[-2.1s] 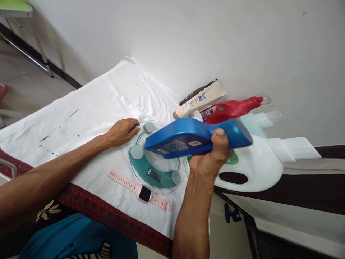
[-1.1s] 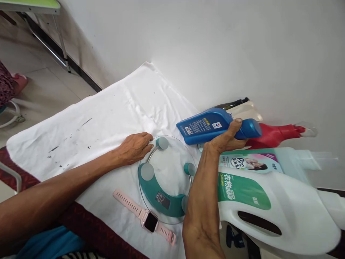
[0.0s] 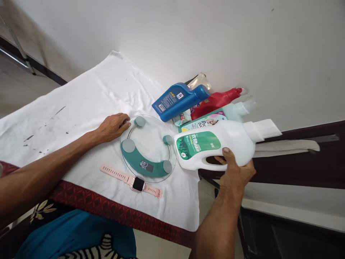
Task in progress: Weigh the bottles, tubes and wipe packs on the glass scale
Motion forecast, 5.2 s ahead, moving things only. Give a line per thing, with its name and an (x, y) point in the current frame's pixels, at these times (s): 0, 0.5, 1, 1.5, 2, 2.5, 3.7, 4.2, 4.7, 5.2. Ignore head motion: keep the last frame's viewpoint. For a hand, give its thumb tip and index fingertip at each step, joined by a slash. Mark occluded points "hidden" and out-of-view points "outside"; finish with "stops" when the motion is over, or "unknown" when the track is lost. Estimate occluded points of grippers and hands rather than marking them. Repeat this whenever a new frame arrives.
white detergent jug with green label: (218, 144) (222, 145) (220, 144) (236, 155) (224, 139) (198, 121) (207, 120) stops
right hand: (221, 148)/(232, 148) (223, 133)/(250, 140) (223, 143)/(237, 146) (233, 154)/(257, 159) (221, 144)/(236, 144) (194, 129)/(209, 124) (202, 152)/(192, 156) (197, 152)/(188, 158) (196, 152)/(187, 155) (186, 152)/(183, 149)

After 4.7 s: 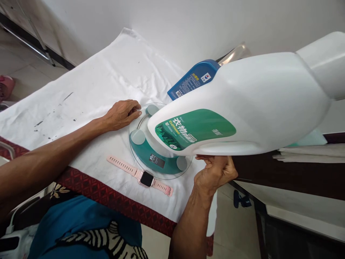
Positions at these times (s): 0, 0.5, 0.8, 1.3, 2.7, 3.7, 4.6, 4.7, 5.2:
blue plastic bottle: (196, 78) (196, 78) (196, 78) (196, 78) (196, 78) (196, 78) (210, 87) (231, 85) (205, 128)
white detergent jug with green label: (245, 106) (244, 106) (245, 106) (235, 114) (166, 13) (165, 17) stops
right hand: (221, 149)/(208, 151) (208, 148)/(203, 144) (205, 141)/(205, 138) (222, 138)/(221, 156) (175, 24)/(173, 24) (232, 84)/(238, 87) (210, 82)/(232, 80) (224, 84)/(248, 80) (195, 129)/(215, 117)

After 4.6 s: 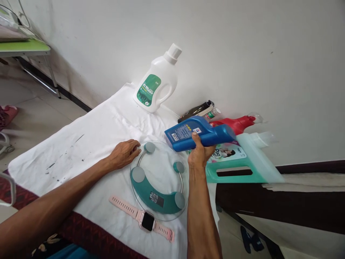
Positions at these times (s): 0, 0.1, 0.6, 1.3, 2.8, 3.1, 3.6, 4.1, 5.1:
blue plastic bottle: (194, 133) (208, 136) (194, 171) (200, 167) (201, 170) (203, 164) (170, 102) (148, 92) (148, 93)
beige Rejoice tube: (201, 114) (201, 114) (201, 114) (201, 114) (201, 114) (201, 114) (201, 114) (201, 114) (205, 128)
right hand: (193, 132)/(209, 129) (203, 136)/(219, 133) (187, 174)/(201, 162) (218, 196)/(205, 191) (176, 177)/(182, 170) (182, 168)/(194, 156) (161, 108)/(174, 106) (143, 96)/(153, 97) unknown

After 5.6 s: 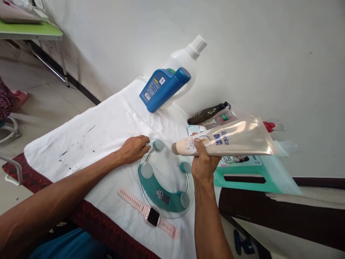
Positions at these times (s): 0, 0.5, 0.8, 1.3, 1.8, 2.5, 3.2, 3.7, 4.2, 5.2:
beige Rejoice tube: (226, 140) (219, 168) (219, 169) (223, 168) (223, 168) (224, 170) (238, 169) (204, 111) (183, 97) (182, 96)
right hand: (194, 139)/(201, 134) (179, 169)/(183, 159) (192, 183)/(192, 168) (210, 183)/(199, 182) (198, 179)/(189, 179) (188, 189)/(188, 169) (183, 160)/(193, 154) (176, 113)/(182, 114) (162, 107)/(169, 107) (245, 168)/(256, 173)

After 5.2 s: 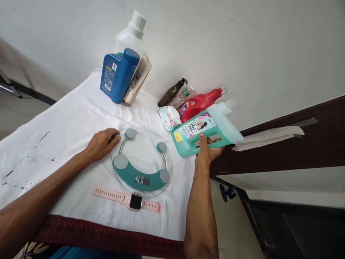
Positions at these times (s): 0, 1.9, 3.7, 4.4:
green Paodudu detergent jug: (206, 132) hidden (186, 126) (188, 126)

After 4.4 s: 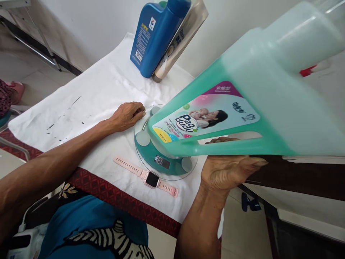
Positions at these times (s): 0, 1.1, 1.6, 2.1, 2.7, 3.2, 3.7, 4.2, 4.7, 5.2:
green Paodudu detergent jug: (245, 104) (237, 36) (146, 14) (146, 37) (147, 32) stops
pastel wet wipes pack: hidden hidden (205, 98) (205, 98) (205, 98) (203, 93) (205, 100) (193, 114) (171, 134) (173, 135)
right hand: (259, 148)/(228, 142) outside/(237, 86) outside/(156, 46) (157, 31)/(155, 54) (179, 100)/(195, 98) (193, 97)/(214, 92) (195, 100)/(216, 99) (185, 120)/(210, 112) (184, 138)/(190, 124) (215, 136)/(199, 141)

